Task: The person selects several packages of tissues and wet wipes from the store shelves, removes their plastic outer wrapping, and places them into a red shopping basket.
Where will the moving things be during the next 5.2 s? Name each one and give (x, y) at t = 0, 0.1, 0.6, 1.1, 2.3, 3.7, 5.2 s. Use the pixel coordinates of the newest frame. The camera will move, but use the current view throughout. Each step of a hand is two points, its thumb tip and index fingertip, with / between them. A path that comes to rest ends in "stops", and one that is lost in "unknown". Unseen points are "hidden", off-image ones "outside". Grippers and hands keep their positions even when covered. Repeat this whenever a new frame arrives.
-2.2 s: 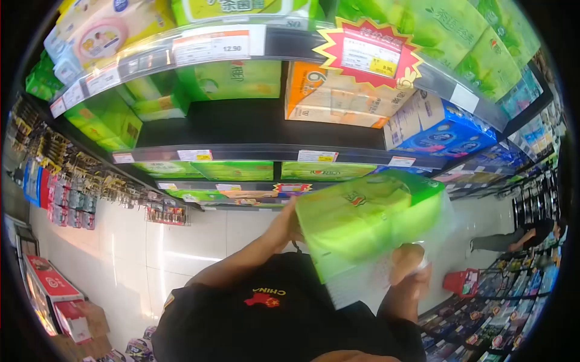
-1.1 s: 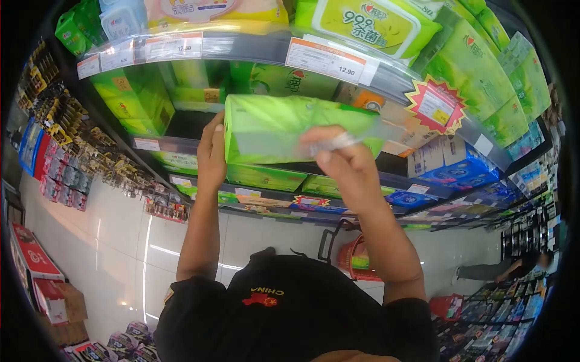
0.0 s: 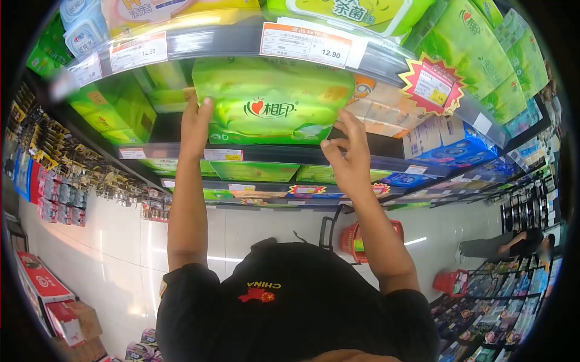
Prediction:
orange and white Face tissue pack: hidden hidden hidden (386, 230) (386, 230) (386, 230) (353, 224)
red shopping basket with black handle: (370, 241) (370, 241) (370, 241) (370, 241) (370, 241) (383, 235) (334, 232)
left hand: (208, 98)/(206, 89) (206, 98)/(206, 88) (198, 105)/(201, 104) (240, 150)/(237, 131) (377, 149)/(368, 149) (377, 147)/(360, 142) (342, 136)/(348, 122)
right hand: (326, 142)/(340, 112) (325, 147)/(339, 116) (323, 159)/(333, 129) (320, 246)/(323, 241) (365, 269)/(361, 270) (329, 252)/(324, 249) (338, 226)/(335, 225)

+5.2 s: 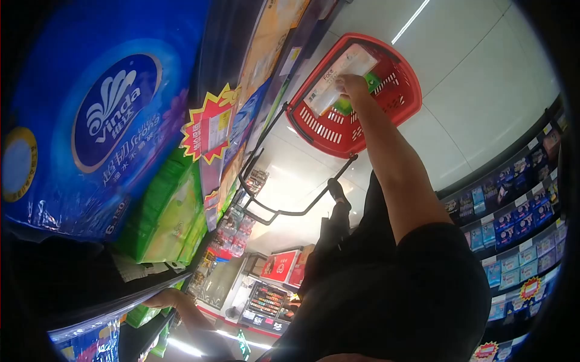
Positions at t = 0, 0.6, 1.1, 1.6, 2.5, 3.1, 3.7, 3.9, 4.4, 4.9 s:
orange and white Face tissue pack: (339, 80) (347, 171) outside outside outside (150, 359) (145, 352) (139, 346) (136, 339) (136, 324)
left hand: (142, 288)/(133, 295) (141, 297)/(136, 284) (146, 317)/(146, 314) (188, 316)/(183, 306) (188, 348)/(172, 340) (178, 350)/(164, 346) (172, 343)/(156, 343) (170, 344)/(154, 340) (163, 337)/(151, 334) (176, 319)/(166, 318)
right hand: (337, 76)/(335, 77) (335, 147)/(332, 144) (266, 355)/(273, 349) outside outside outside outside outside outside (205, 313)/(189, 302)

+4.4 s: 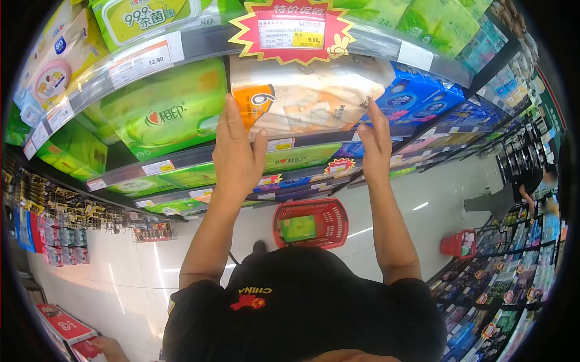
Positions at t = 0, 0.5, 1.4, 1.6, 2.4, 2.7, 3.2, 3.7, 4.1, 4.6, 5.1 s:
orange and white Face tissue pack: (308, 98) (296, 102) stops
green tissue three-pack with gold label: (297, 228) (297, 228) (297, 228) (297, 228) (297, 228) (297, 228) (297, 228) (297, 228) (295, 230) (289, 233) (285, 235)
left hand: (262, 132)/(230, 99) (227, 159)/(214, 139) (230, 150)/(221, 139) (238, 149)/(226, 138) (232, 150)/(208, 147) (234, 150)/(212, 145) (230, 153)/(211, 148) (236, 149)/(224, 147) (252, 148)/(240, 146) (254, 147)/(240, 142) (249, 148)/(234, 139)
right hand: (362, 127)/(373, 103) (331, 184)/(332, 172) (300, 258)/(301, 257) (314, 253)/(313, 255) (327, 237)/(325, 240) (326, 234)/(324, 236) (317, 226)/(317, 227) (313, 221)/(315, 222) (311, 222)/(313, 221) (305, 226)/(305, 225) (300, 230)/(300, 229)

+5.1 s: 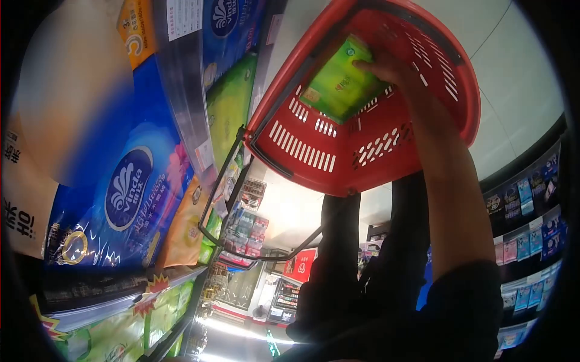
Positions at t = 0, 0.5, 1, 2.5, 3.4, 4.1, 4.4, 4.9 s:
green tissue three-pack with gold label: (344, 81) (335, 93) (326, 211) (223, 358) outside outside outside outside
left hand: (136, 359)/(133, 352) outside/(140, 358) outside/(145, 361) outside outside outside outside outside
right hand: (355, 65)/(357, 52) (349, 97)/(351, 59) (370, 262)/(408, 193) outside/(223, 355) outside/(194, 359) outside/(184, 357) outside outside/(187, 361)

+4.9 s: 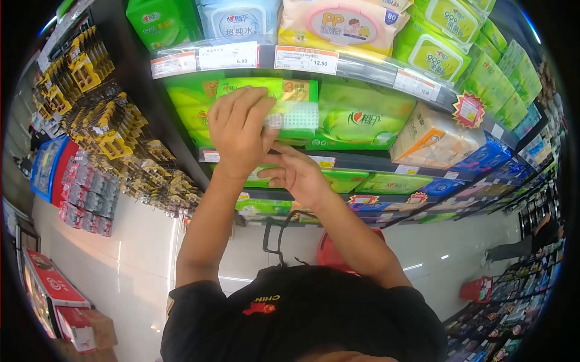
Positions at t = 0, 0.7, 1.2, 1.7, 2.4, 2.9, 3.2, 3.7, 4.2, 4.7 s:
slim green tissue pack with gold label: (343, 181) (343, 181) (343, 181) (343, 181) (343, 181) (343, 181) (343, 181) (340, 167) (359, 174) (345, 181)
left hand: (270, 120)/(271, 100) (282, 98)/(279, 79) (272, 140)/(264, 117) (268, 287)/(263, 291) (286, 218)/(285, 219) (270, 178)/(273, 179) (303, 174)/(297, 174) (308, 169)/(305, 176) (308, 189)/(309, 189) (306, 201)/(307, 199)
right hand: (287, 154)/(268, 147) (341, 272)/(339, 268) (333, 271)/(335, 272) (345, 259)/(346, 257) (370, 266)/(368, 268) (345, 273)/(343, 272) (343, 282)/(343, 281) (351, 266)/(350, 267) (359, 209)/(352, 207) (349, 196)/(341, 195)

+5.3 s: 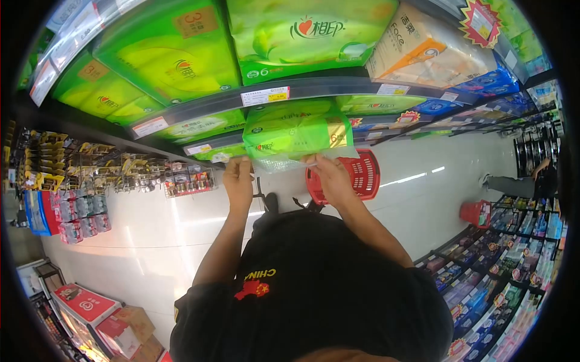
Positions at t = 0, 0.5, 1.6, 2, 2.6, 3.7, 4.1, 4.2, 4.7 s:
slim green tissue pack with gold label: (297, 134) (327, 183) (340, 185) (340, 195) (340, 175) stops
left hand: (246, 159)/(249, 165) (283, 167)/(285, 171) (322, 202)/(318, 199) (306, 216)/(300, 213) (281, 175)/(279, 176) (170, 111)/(159, 106) (175, 116)/(159, 116) (177, 119)/(161, 119) (176, 132)/(160, 131)
right hand: (319, 157)/(310, 162) (357, 183)/(350, 186) (363, 184)/(358, 185) (364, 189)/(358, 192) (363, 194)/(360, 196) (337, 203)/(337, 203) (331, 192)/(329, 189) (318, 174)/(316, 174) (230, 115)/(238, 101)

